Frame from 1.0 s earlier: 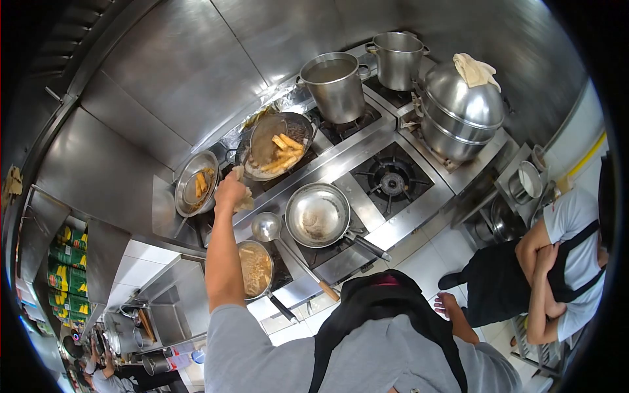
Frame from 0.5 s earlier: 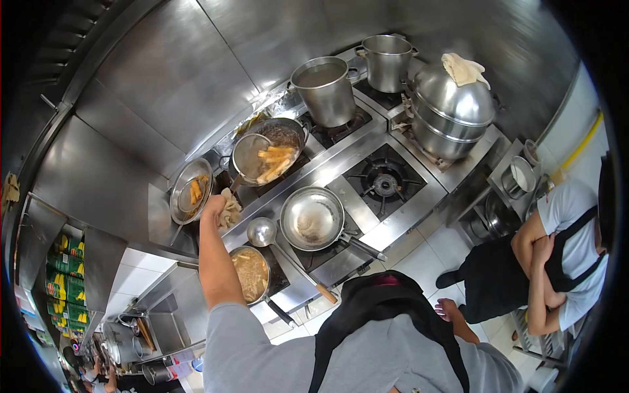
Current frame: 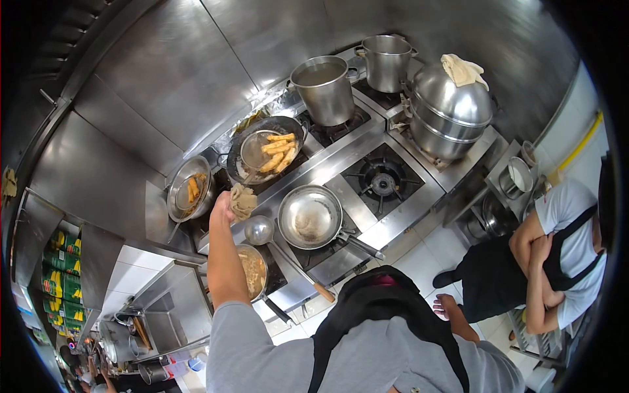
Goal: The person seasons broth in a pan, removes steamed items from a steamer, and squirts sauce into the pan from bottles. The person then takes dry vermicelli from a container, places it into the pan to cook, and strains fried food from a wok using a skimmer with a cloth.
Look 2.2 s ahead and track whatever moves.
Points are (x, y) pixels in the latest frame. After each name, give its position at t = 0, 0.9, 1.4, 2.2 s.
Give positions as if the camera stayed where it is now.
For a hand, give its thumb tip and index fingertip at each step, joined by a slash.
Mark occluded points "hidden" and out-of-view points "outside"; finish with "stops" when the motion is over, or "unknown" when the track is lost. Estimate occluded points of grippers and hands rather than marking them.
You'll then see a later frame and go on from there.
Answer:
wire mesh skimmer: (259, 152) (255, 139) (269, 147) (264, 134)
beige cloth: (242, 201) (230, 207) (249, 205) (257, 195)
left hand: (237, 190)/(244, 189) (223, 198)/(222, 192) (242, 195)/(242, 191) (246, 183)/(246, 180)

